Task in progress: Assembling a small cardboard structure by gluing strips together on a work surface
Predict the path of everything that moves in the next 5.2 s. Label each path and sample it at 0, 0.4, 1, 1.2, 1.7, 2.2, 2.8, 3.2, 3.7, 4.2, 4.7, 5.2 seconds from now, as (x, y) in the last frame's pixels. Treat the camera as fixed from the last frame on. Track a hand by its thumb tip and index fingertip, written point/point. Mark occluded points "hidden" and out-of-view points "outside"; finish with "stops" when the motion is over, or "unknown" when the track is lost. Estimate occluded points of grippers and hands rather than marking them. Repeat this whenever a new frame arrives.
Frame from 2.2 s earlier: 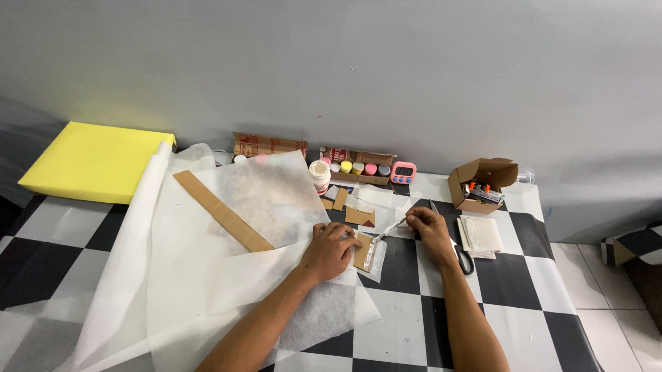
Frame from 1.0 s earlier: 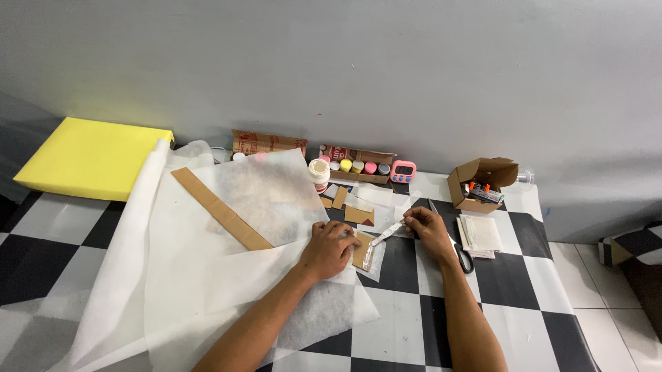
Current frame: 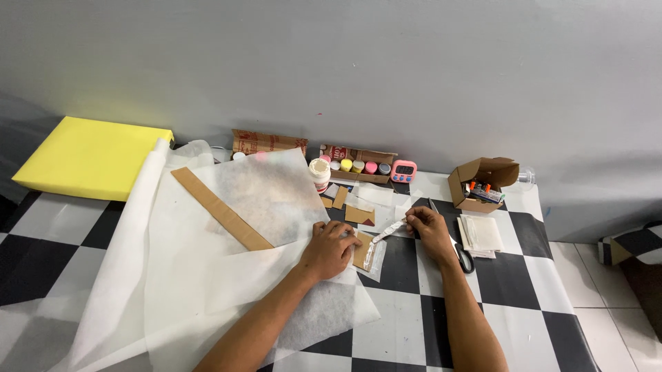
glue spatula: (390, 229) (391, 229) (391, 229) (391, 231) (394, 233) (387, 248) (387, 240) (393, 234) (374, 164) (325, 163) stops
right hand: (409, 217)/(405, 216) (408, 218)/(405, 216) (411, 220)/(407, 217) (411, 220)/(408, 218) (414, 224)/(411, 221) (403, 233)/(399, 230) (405, 229)/(401, 227) (414, 224)/(411, 221) (387, 161)/(390, 159) (334, 162)/(328, 160) (389, 223)/(388, 226) (379, 245)/(380, 249)

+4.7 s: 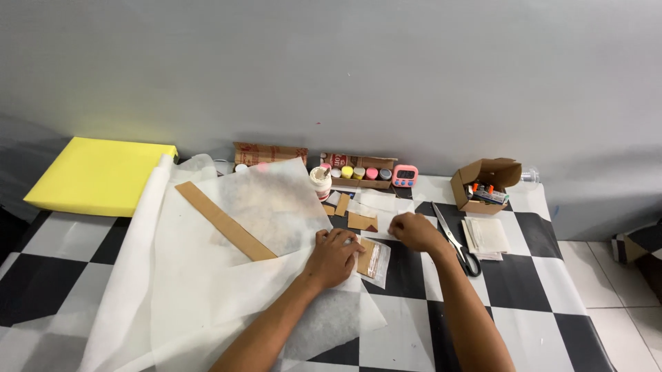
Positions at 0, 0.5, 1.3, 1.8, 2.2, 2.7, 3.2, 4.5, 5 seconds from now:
left hand: (351, 254)/(360, 252) (351, 254)/(360, 253) (352, 253)/(359, 253) (353, 253)/(359, 249) (353, 252)/(355, 253) (356, 255)/(354, 253) (360, 266)/(355, 252) stops
right hand: (391, 228)/(391, 232) (382, 252)/(384, 255) (378, 253)/(375, 251) (374, 255)/(371, 246) (374, 254)/(374, 250) (371, 268)/(374, 253) (370, 273)/(374, 253) (374, 270)/(374, 243) (373, 270)/(372, 244)

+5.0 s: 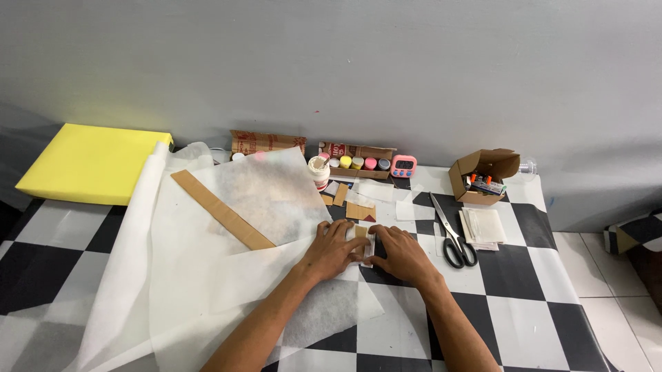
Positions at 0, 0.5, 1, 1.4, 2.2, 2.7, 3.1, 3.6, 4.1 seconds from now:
cardboard square with white fabric cover: (362, 241) (363, 241) (363, 241) (362, 242) (363, 242) (360, 243) (363, 243) (373, 243) (393, 223)
left hand: (363, 256)/(367, 242) (362, 256)/(364, 243) (365, 257)/(363, 247) (367, 260)/(365, 247) (367, 260)/(364, 249) (366, 260)/(344, 228) (359, 248)/(347, 225) (360, 255)/(367, 225) (354, 243)/(358, 221)
right hand: (371, 260)/(371, 235) (369, 261)/(367, 240) (370, 260)/(368, 229) (366, 262)/(366, 231) (385, 242)/(369, 228) (375, 252)/(368, 227) (375, 250)/(374, 239) (375, 231)/(371, 242) (400, 226)/(400, 213)

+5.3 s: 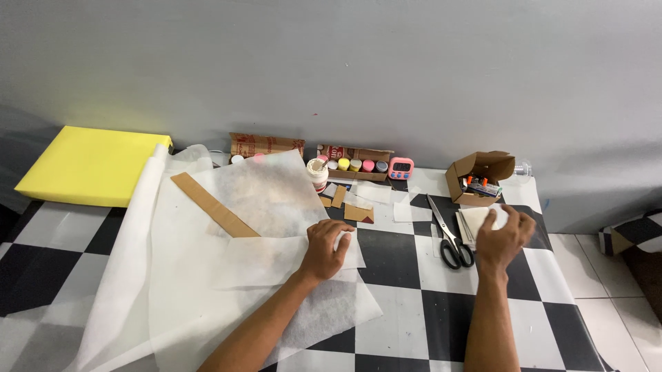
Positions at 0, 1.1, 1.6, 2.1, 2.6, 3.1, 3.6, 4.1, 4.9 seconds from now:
white fabric strip: (284, 260) (346, 258) (362, 267) (363, 271) (362, 273) (363, 272) (373, 265) stops
large white fabric sheet: (211, 249) (211, 249) (213, 263) (203, 262) (195, 264) (189, 266) (177, 262) (174, 273) (171, 270)
long cardboard strip: (219, 212) (219, 212) (224, 222) (214, 220) (209, 219) (202, 218) (197, 219) (182, 220) (184, 222)
left hand: (347, 233)/(354, 232) (347, 248)/(350, 243) (327, 229)/(315, 213) (310, 230)/(299, 218) (294, 215)/(292, 216) (278, 210)/(277, 212) (245, 233)/(244, 234) (232, 237)/(233, 245) (225, 237)/(227, 240)
right hand: (492, 213)/(500, 209) (383, 253)/(382, 248) (407, 242)/(397, 234) (387, 250)/(383, 228) (387, 250)/(384, 228) (385, 254)/(362, 245) (372, 247)/(375, 243) (304, 238)/(303, 221) (237, 239)/(235, 207)

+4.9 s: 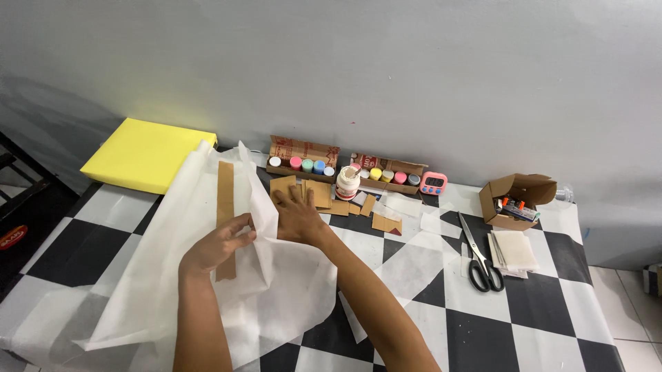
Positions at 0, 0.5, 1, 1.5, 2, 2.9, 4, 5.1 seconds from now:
large white fabric sheet: (210, 258) (209, 259) (213, 258) (202, 257) (198, 258) (197, 257) (200, 255) (211, 254)
brown cardboard square: (319, 194) (319, 194) (319, 194) (319, 194) (319, 194) (331, 202) (369, 242) (408, 225)
left hand: (259, 233)/(261, 237) (270, 234)/(264, 240) (276, 221)/(278, 221) (276, 212)/(262, 221) (301, 200)/(279, 184) (285, 212)/(299, 189) (307, 219)/(318, 214) (364, 288)/(374, 276)
right hand: (267, 236)/(268, 205) (292, 241)/(290, 213) (314, 249)/(312, 249) (301, 258)/(300, 265) (280, 266)/(289, 262) (343, 203)/(338, 197) (380, 235)/(372, 235) (429, 240)/(417, 226)

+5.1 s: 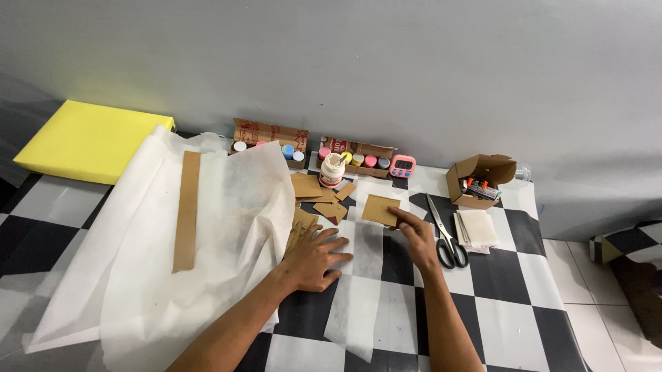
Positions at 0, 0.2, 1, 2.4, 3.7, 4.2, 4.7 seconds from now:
brown cardboard square: (381, 210) (380, 222) (364, 243) stops
right hand: (402, 223)/(390, 209) (394, 222)/(394, 210) (369, 264)/(365, 229) (374, 256)/(366, 228) (370, 261)/(365, 222) stops

